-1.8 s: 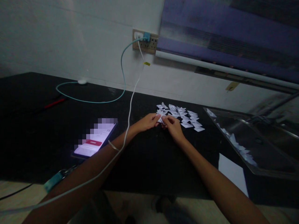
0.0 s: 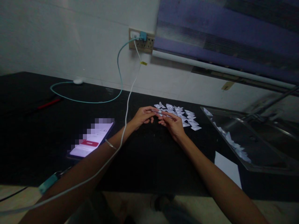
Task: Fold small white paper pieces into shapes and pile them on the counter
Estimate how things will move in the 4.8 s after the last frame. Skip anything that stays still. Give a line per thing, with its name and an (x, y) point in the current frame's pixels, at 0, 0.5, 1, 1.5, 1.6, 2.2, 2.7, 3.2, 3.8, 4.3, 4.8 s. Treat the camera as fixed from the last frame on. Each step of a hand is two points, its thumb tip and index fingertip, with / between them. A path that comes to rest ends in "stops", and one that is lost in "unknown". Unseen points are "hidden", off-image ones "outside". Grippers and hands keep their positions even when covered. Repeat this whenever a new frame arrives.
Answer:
left hand: (158, 114)/(159, 112) (159, 114)/(159, 114) (159, 114)/(160, 112) (159, 114)/(159, 108) (160, 116)/(160, 114) (160, 112)/(157, 117) (158, 109)/(156, 112) (158, 114)/(155, 112) (159, 113)/(156, 112) (158, 116)/(156, 117) (158, 115)/(154, 118)
right hand: (161, 116)/(161, 113) (164, 113)/(163, 114) (165, 113)/(165, 115) (164, 114)/(165, 114) (163, 115)/(164, 115) (160, 116)/(161, 116) (156, 117)/(157, 115) (156, 119)/(156, 119) (155, 121)/(155, 123) (160, 117)/(160, 120) (159, 115)/(158, 119)

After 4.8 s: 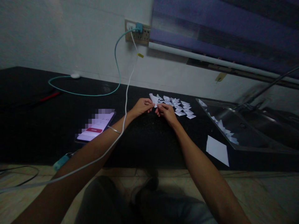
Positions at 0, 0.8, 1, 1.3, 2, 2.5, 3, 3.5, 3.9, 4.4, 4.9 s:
small white folded paper: (155, 101) (154, 100) (154, 100) (157, 100) (151, 101) (155, 106) stops
left hand: (156, 105)/(152, 108) (157, 104)/(153, 108) (157, 104)/(154, 108) (157, 104)/(156, 107) (152, 95)/(150, 102) (159, 102)/(157, 110) (159, 104)/(155, 112) (160, 107)/(158, 114) (160, 107)/(158, 113) (158, 104)/(154, 109) (159, 104)/(155, 110)

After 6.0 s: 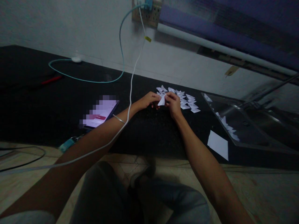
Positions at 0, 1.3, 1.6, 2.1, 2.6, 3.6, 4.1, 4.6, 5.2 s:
right hand: (164, 97)/(165, 98) (162, 98)/(162, 95) (164, 100)/(163, 100) (161, 99)/(160, 98) (163, 95)/(162, 97) (160, 96)/(160, 97) (160, 99)/(159, 97) (164, 94)/(163, 94) (164, 94)/(163, 95)

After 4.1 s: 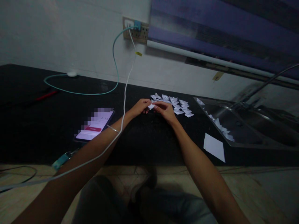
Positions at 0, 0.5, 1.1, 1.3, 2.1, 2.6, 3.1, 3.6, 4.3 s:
small white folded paper: (151, 106) (155, 103) (155, 103) (154, 103) (154, 104) (156, 105) (155, 104) (155, 105) (156, 102)
left hand: (154, 103)/(151, 107) (154, 103)/(154, 102) (154, 102)/(154, 101) (154, 102)/(154, 99) (153, 102)/(153, 102) (155, 104)/(155, 102) (154, 102)/(155, 103) (154, 106)/(154, 105) (154, 103)/(155, 100)
right hand: (154, 106)/(153, 104) (158, 102)/(157, 102) (158, 101)/(157, 103) (157, 102)/(159, 101) (156, 103)/(157, 102) (157, 103)/(157, 103) (155, 103)/(155, 103) (155, 105)/(156, 103) (158, 103)/(158, 101)

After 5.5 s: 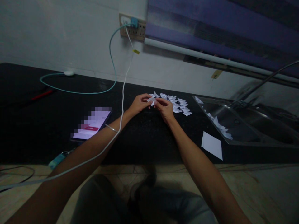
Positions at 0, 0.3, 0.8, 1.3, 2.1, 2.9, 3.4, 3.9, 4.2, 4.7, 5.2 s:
small white folded paper: (153, 101) (152, 103) (153, 102) (152, 104) (152, 102) (152, 106) (152, 107) (151, 103) (151, 105) (152, 106) (153, 108)
left hand: (155, 102)/(154, 100) (153, 103)/(152, 101) (155, 98)/(154, 108) (155, 98)/(152, 109) (154, 96)/(153, 107) (153, 102)/(151, 108) (157, 101)/(154, 109) (152, 93)/(148, 109) (154, 96)/(148, 107) (156, 101)/(151, 110) (157, 103)/(153, 112)
right hand: (154, 101)/(154, 99) (153, 102)/(153, 100) (155, 102)/(154, 100) (153, 100)/(153, 102) (154, 100)/(153, 108) (151, 105)/(151, 112) (153, 105)/(153, 112) (152, 105)/(153, 109) (151, 104)/(152, 109) (152, 107)/(154, 111) (152, 108)/(152, 112)

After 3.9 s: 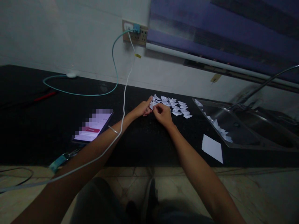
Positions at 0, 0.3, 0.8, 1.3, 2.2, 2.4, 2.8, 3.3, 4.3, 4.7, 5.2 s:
left hand: (153, 96)/(149, 111) (155, 99)/(149, 110) (156, 103)/(152, 113) (157, 106)/(154, 115) (157, 104)/(152, 110) (155, 103)/(152, 110) (154, 103)/(152, 108) (155, 107)/(154, 111) (151, 109)/(151, 112) (153, 109)/(156, 109) (158, 106)/(152, 115)

